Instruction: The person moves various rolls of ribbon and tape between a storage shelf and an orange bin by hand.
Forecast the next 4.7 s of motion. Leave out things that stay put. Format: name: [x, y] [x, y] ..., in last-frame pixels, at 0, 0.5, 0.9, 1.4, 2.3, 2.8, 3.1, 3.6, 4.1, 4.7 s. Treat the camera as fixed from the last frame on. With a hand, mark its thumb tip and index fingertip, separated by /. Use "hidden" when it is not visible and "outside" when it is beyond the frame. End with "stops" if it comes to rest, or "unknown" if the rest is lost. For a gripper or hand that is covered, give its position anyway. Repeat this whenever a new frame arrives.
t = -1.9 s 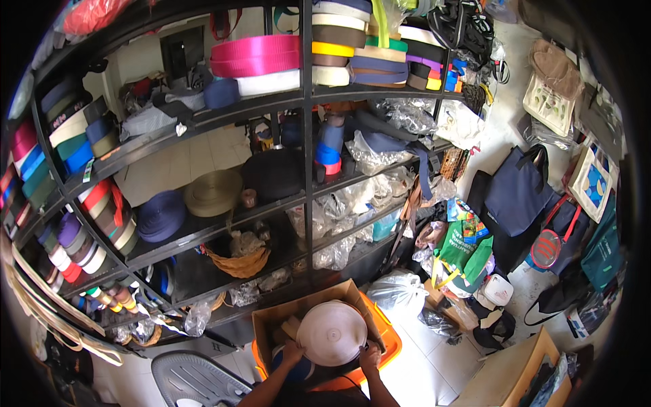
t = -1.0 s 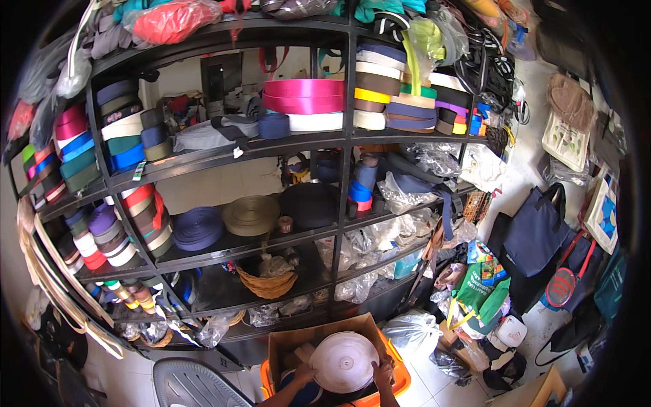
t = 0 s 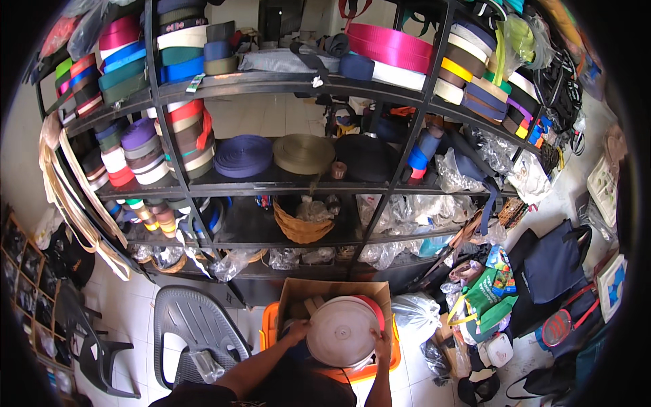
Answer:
large white webbing roll: [343, 332] [352, 301] [367, 282] [353, 289] [322, 315] [320, 312] [330, 304] [328, 300] [340, 291] [355, 273]
left hand: [312, 322]/[311, 327] [312, 286]/[315, 286] [322, 257]/[322, 239] [323, 268]/[322, 257] [332, 310]/[314, 291] [329, 307]/[310, 287] [312, 298]/[301, 276] [304, 279]/[283, 257] [267, 268]/[278, 260] [251, 259]/[288, 241]
right hand: [371, 330]/[373, 332] [388, 304]/[389, 301] [414, 291]/[412, 286] [435, 293]/[425, 289] [369, 295]/[363, 279] [363, 315]/[370, 279] [374, 304]/[386, 281] [374, 301]/[385, 276] [399, 286]/[412, 263] [428, 269]/[441, 245]

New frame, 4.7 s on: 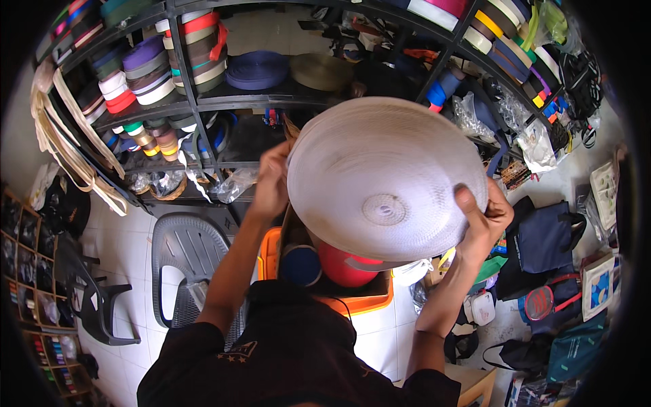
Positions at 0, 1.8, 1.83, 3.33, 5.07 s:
large white webbing roll: [386, 183] [398, 139] [398, 139] [422, 109] [433, 103]
left hand: [274, 163]/[309, 150] [317, 138]/[321, 127] [312, 136]/[318, 125] [330, 109]/[328, 96] unknown
right hand: [458, 188]/[468, 169] [497, 190]/[486, 189] [498, 190]/[487, 193] [505, 168]/[518, 154] [485, 167]/[485, 148]

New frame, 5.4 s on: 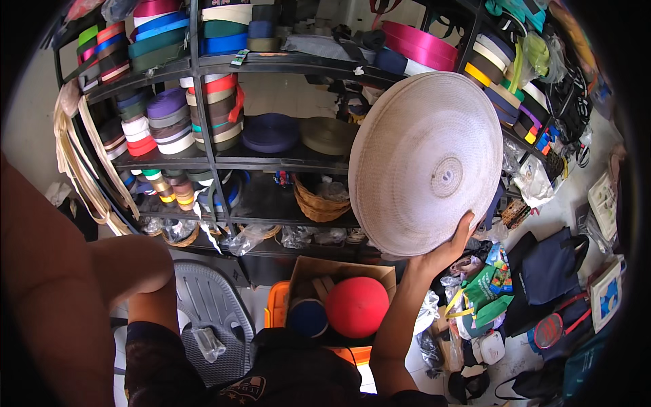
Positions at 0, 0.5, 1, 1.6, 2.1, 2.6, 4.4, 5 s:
large white webbing roll: [427, 165] [379, 75] [334, 23] [338, 27] [340, 30] [340, 31] hidden hidden
right hand: [473, 217]/[473, 199] [447, 107]/[446, 101] [389, 33]/[397, 36] [380, 26]/[393, 34] [378, 20]/[381, 27] [372, 22]/[376, 30] unknown

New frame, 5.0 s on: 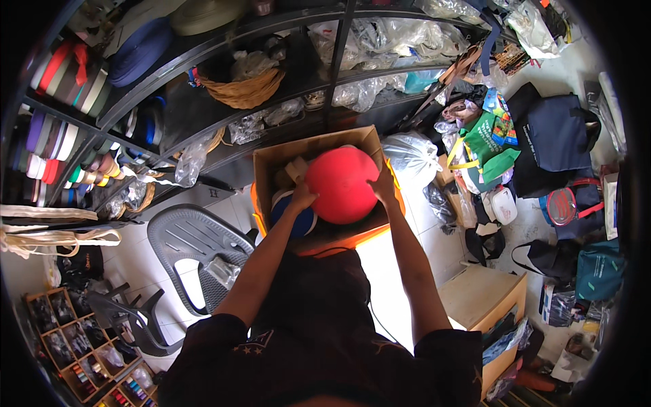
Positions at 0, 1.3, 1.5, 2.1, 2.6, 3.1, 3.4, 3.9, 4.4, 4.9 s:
right hand: [366, 179]/[381, 160] [435, 71]/[444, 4] unknown

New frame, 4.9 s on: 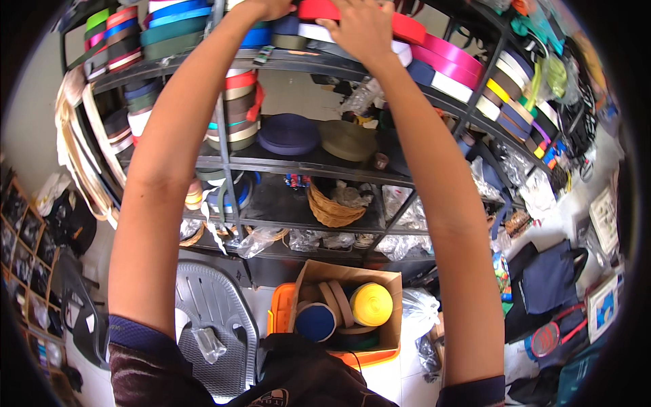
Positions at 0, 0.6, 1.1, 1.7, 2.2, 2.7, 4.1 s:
large red webbing roll: [364, 18] [356, 25] [355, 25] [385, 31] [349, 25] [349, 24] hidden
left hand: [281, 6]/[280, 1] [291, 5]/[290, 1] [290, 4]/outside [381, 19]/[378, 9] [404, 45]/[402, 28] [403, 43]/[399, 30] unknown
right hand: [312, 19]/outside [350, 5]/[379, 21] [327, 14]/[352, 24] [416, 40]/[424, 23] [416, 47]/[423, 34] [414, 48]/[421, 32] [418, 245]/[421, 242]

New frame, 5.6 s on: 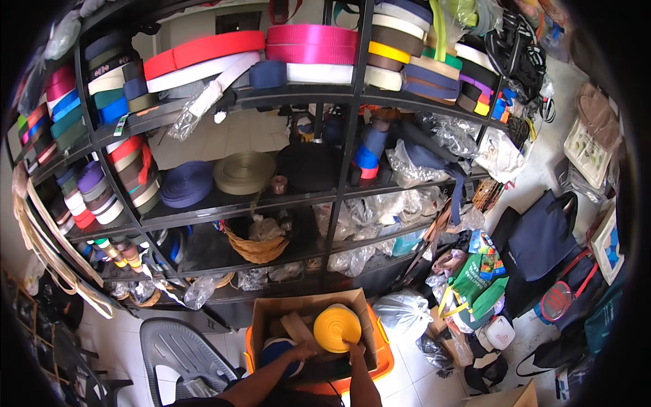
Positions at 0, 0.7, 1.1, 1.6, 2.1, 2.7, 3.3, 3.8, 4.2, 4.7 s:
yellow webbing roll: [337, 330] [329, 290] [290, 24] [309, 9] [320, 17] hidden hidden hidden hidden hidden
small white webbing roll: hidden [325, 335] [325, 335] [325, 335] [325, 335] [325, 335] [325, 335] [339, 325] [340, 322] [335, 319]
left hand: [318, 352]/[314, 350] [316, 315]/[295, 293] [272, 29]/[255, 25] outside/[288, 2] [302, 8]/[295, 19] [308, 309]/[304, 303] [276, 362]/[265, 345] [273, 358]/[264, 343] [267, 365]/[259, 351] [270, 362]/[262, 349]
right hand: [343, 338]/[355, 336] [353, 307]/[357, 297] [324, 75]/[373, 26] [311, 19]/[343, 28] [320, 25]/[356, 27] [338, 317]/[344, 312] [292, 365]/[301, 355] [335, 346]/[347, 349] [339, 330]/[348, 332] [335, 325]/[344, 326]

